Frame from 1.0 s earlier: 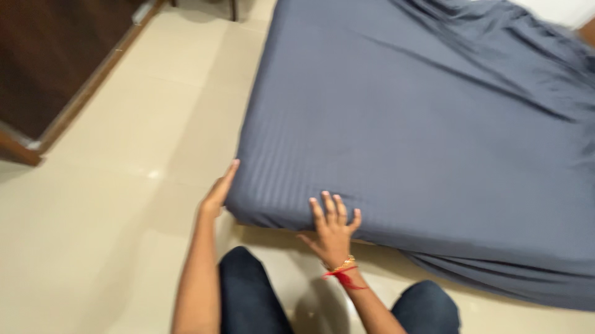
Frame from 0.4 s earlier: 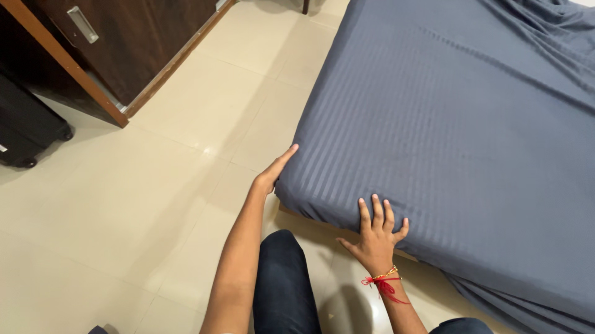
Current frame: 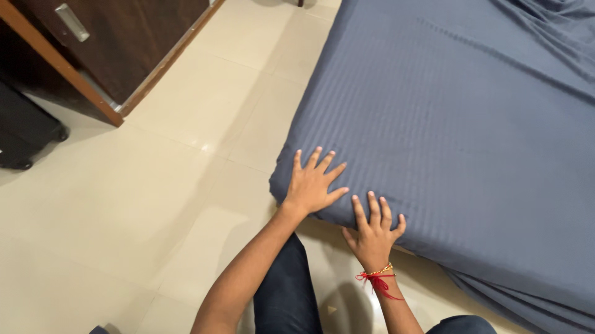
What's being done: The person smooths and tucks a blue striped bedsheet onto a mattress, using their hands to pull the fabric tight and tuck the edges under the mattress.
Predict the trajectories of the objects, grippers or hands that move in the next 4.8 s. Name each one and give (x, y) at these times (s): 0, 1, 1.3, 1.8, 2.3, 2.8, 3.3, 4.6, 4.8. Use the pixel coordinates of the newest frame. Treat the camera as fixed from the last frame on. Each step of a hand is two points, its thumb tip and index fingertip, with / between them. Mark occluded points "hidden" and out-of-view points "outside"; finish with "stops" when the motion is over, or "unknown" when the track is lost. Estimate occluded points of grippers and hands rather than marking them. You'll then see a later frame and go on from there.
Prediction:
blue striped bedsheet: (451, 139) (580, 183) (541, 162) (546, 149) (524, 131) (533, 131) (532, 128) (540, 143) (537, 141)
left hand: (341, 182)/(334, 158) (468, 260)/(463, 206) (456, 247)/(444, 196) (462, 248)/(454, 204) (453, 235)/(461, 194) (456, 235)/(469, 196) (452, 235)/(468, 195) (373, 205)/(385, 199) (363, 227)/(380, 200)
right hand: (344, 228)/(356, 199) (501, 290)/(511, 286) (495, 275)/(484, 275) (531, 247)/(503, 229) (514, 245)/(479, 236) (556, 225)/(508, 204) (565, 226)/(512, 207) (446, 240)/(461, 209) (444, 239)/(460, 209)

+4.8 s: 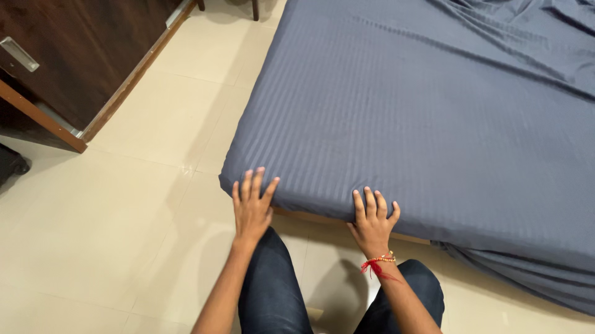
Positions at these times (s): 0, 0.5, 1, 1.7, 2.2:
left hand: (267, 206)/(275, 179) (251, 163)/(251, 164) (244, 157)/(241, 160) (263, 171)/(265, 171) (255, 174)/(264, 169)
right hand: (349, 222)/(356, 191) (348, 217)/(361, 186) (346, 214)/(359, 184) (344, 212)/(356, 182) (344, 209)/(356, 179)

